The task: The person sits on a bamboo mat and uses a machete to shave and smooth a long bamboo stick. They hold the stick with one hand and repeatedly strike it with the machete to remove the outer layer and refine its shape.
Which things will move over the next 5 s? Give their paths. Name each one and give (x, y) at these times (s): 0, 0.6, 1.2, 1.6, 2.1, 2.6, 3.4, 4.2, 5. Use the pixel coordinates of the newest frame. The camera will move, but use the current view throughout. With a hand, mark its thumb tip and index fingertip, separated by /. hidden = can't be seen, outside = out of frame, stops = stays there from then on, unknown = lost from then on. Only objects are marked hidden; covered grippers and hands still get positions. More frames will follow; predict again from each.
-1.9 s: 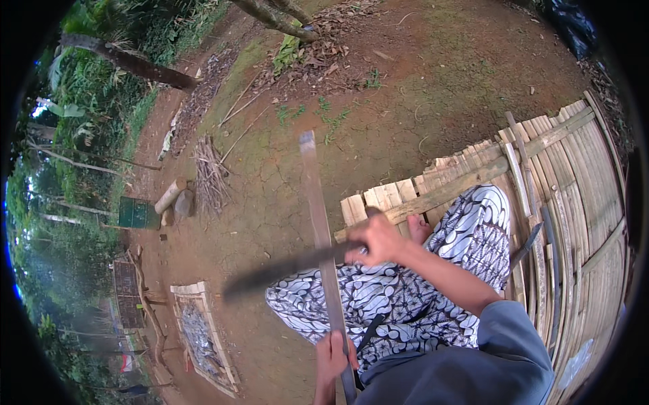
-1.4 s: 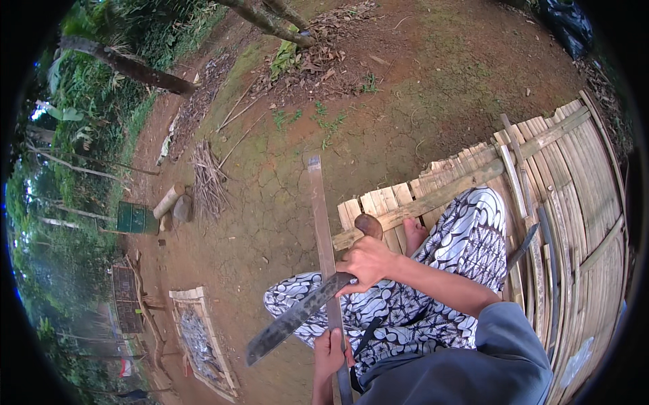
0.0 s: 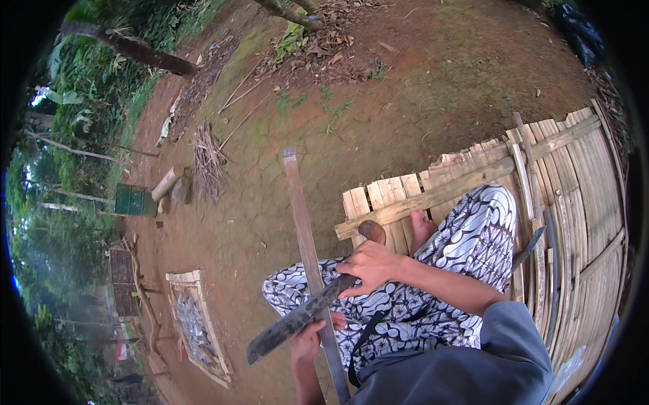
machete with wooden handle: (309, 310) (292, 292) (299, 304) (321, 205) (316, 207) (308, 285) (394, 122) (343, 193) (339, 192)
long flat bamboo stick: (314, 278) (310, 272) (318, 272) (328, 284) (324, 284) (320, 280) (322, 315) (269, 317) (242, 305)
left hand: (321, 317)/(330, 307) (317, 301)/(328, 312) (325, 306)/(332, 317) (328, 322)/(332, 333) (327, 317)/(333, 327) (323, 322)/(325, 332) (319, 333)/(311, 342) (279, 314)/(270, 308) (178, 322)/(212, 330)
right hand: (344, 297)/(349, 270) (334, 296)/(345, 279) (338, 292)/(353, 276) (345, 229)/(358, 231) (345, 231)/(361, 229) (343, 273)/(358, 253) (391, 155)/(385, 170) (351, 233)/(368, 226) (346, 227)/(354, 223)

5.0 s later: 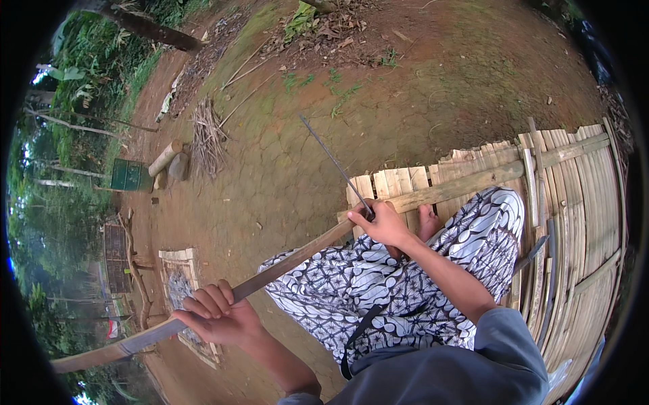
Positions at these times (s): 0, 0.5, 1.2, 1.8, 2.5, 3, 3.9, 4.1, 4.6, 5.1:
machete with wooden handle: (346, 178) (289, 265) (345, 229) (336, 195) (295, 262) (292, 255) (318, 228) (308, 230) (336, 209) (349, 167)
long flat bamboo stick: (238, 294) (273, 293) (271, 282) (275, 280) (290, 276) (288, 286) (274, 288) (253, 300) (242, 309) (201, 325)
left hand: (170, 311)/(206, 320) (212, 327)/(253, 323) (204, 310)/(244, 313) (205, 312)/(245, 311) (229, 319)/(271, 313) (216, 348)/(263, 334) (205, 338)/(248, 332) (175, 359)/(217, 353) (165, 375)/(207, 368) (130, 326)/(164, 340)
right hand: (351, 215)/(358, 212) (339, 286)/(344, 281) (349, 241)/(358, 258) (352, 212)/(368, 224) (340, 266)/(354, 265) (344, 268)/(354, 270) (347, 244)/(360, 249) (344, 241)/(354, 248) (348, 217)/(364, 235) (366, 186)/(378, 210)

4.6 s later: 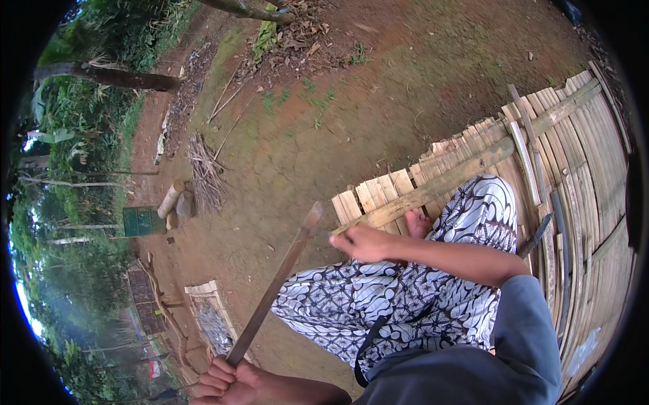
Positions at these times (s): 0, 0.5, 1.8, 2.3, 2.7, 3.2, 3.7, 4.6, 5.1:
machete with wooden handle: (319, 234) (324, 190) (266, 299) (305, 325) (297, 335) (317, 345) (311, 355) (192, 228) (260, 235)
long flat bamboo stick: (243, 344) (215, 361) (217, 224) (217, 236) (225, 224) (234, 204) (199, 184) (203, 176) (230, 165)
left hand: (188, 404)/(221, 395) (158, 369)/(187, 377) (293, 301)/(325, 329) (297, 314)/(324, 337) (309, 309)/(334, 338) (330, 307)/(348, 333) (326, 322)/(357, 346) (326, 313)/(354, 342) (335, 291)/(353, 323)
right hand: (331, 241)/(354, 252) (342, 207)/(364, 224) (305, 333)/(330, 304) (334, 343)/(363, 317) (320, 358)/(341, 325) (336, 354)/(349, 324) (328, 370)/(348, 339) (235, 297)/(292, 204) (304, 272)/(365, 208)

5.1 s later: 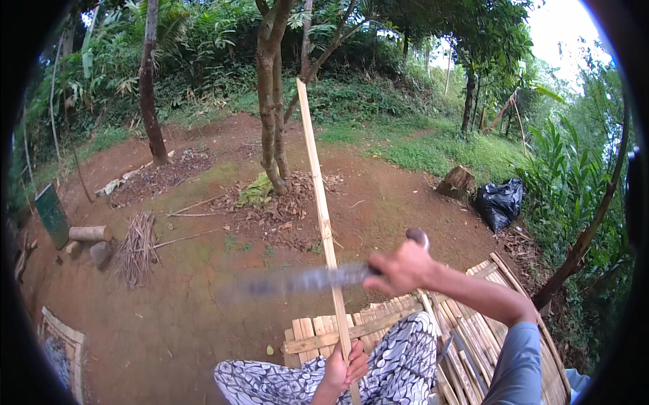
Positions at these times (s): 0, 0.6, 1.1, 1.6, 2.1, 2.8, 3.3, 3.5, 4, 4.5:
machete with wooden handle: (330, 277) (337, 321) (333, 266) (378, 108) (345, 333) (334, 225) (328, 216) (324, 221) (392, 86) (381, 153)
long flat bamboo stick: (329, 243) (337, 244) (336, 239) (346, 228) (349, 251) (333, 256) (332, 259) (338, 245) (363, 230) (346, 241)
left hand: (342, 332)/(349, 358) (348, 331)/(355, 355) (347, 331)/(355, 355) (359, 333)/(363, 357) (354, 326)/(361, 349) (335, 328)/(348, 348) (344, 330)/(358, 352) (344, 326)/(358, 349) (357, 332)/(369, 357) (354, 330)/(359, 353)
right hand: (365, 285)/(385, 273) (364, 311)/(371, 284) (366, 269)/(375, 257) (398, 129)/(410, 146) (364, 329)/(373, 302) (358, 252)/(373, 247) (361, 226)/(377, 223) (357, 231)/(374, 226) (406, 105)/(419, 128) (406, 175)/(414, 185)

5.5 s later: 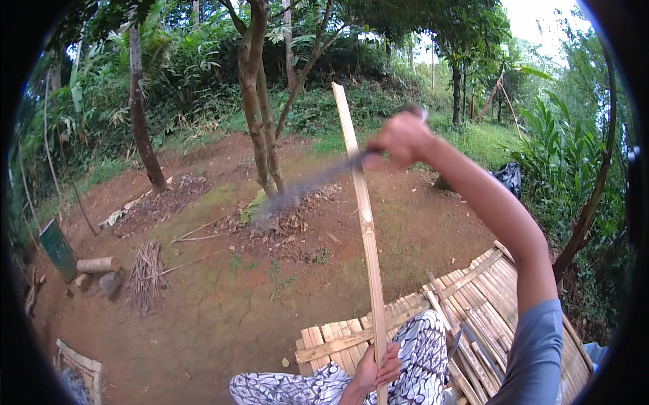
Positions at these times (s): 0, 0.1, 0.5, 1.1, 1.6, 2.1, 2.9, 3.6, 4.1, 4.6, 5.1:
machete with wooden handle: (343, 169) (365, 95) (371, 198) (335, 366) (336, 341) (343, 271) (332, 350) (343, 342) (344, 277) (374, 162) (376, 212)
long flat bamboo stick: (369, 243) (371, 251) (324, 282) (340, 290) (337, 294) (335, 288) (332, 281) (339, 271) (352, 269) (333, 257) (311, 269)
left hand: (381, 338)/(385, 360) (376, 334)/(384, 357) (332, 333)/(348, 351) (346, 347)/(362, 363) (345, 348)/(360, 359) (344, 345)/(359, 361) (341, 345)/(358, 362) (358, 350)/(366, 362) (366, 347)/(368, 358) (359, 354)/(362, 364) (343, 354)/(347, 364)
right hand: (366, 152)/(382, 152) (376, 108)/(400, 120) (397, 217)/(411, 227) (365, 361)/(381, 340) (365, 338)/(381, 325) (370, 284)/(385, 285) (359, 339)/(371, 316) (363, 328)/(377, 300) (366, 276)/(388, 268) (396, 179)/(415, 193) (397, 228)/(411, 245)

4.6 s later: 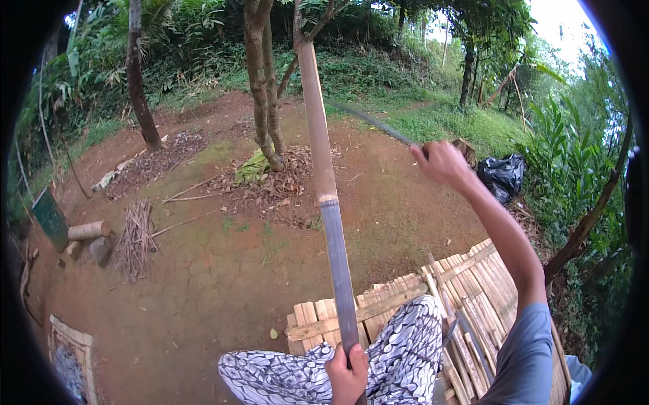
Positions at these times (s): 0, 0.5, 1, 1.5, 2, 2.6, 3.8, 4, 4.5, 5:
machete with wooden handle: (387, 130) (384, 185) (356, 311) (361, 230) (360, 172) (377, 174) (327, 297) (338, 267) (292, 334) (292, 375)
long flat bamboo stick: (334, 233) (308, 245) (353, 242) (348, 243) (344, 257) (348, 265) (276, 287) (286, 291) (286, 302) (304, 313)
left hand: (357, 344)/(359, 354) (339, 343)/(343, 352) (367, 339)/(366, 351) (365, 337)/(364, 348) (359, 333)/(363, 343) (353, 332)/(357, 342) (318, 346)/(326, 352) (337, 372)/(339, 376) (318, 360)/(310, 367) (328, 379)/(323, 374)
right hand: (410, 152)/(429, 170) (406, 206)/(418, 225) (376, 315)/(397, 286) (388, 242)/(404, 240) (380, 199)/(399, 212) (381, 196)/(402, 213) (351, 320)/(359, 319) (353, 304)/(363, 305) (326, 343)/(335, 335) (322, 371)/(326, 356)

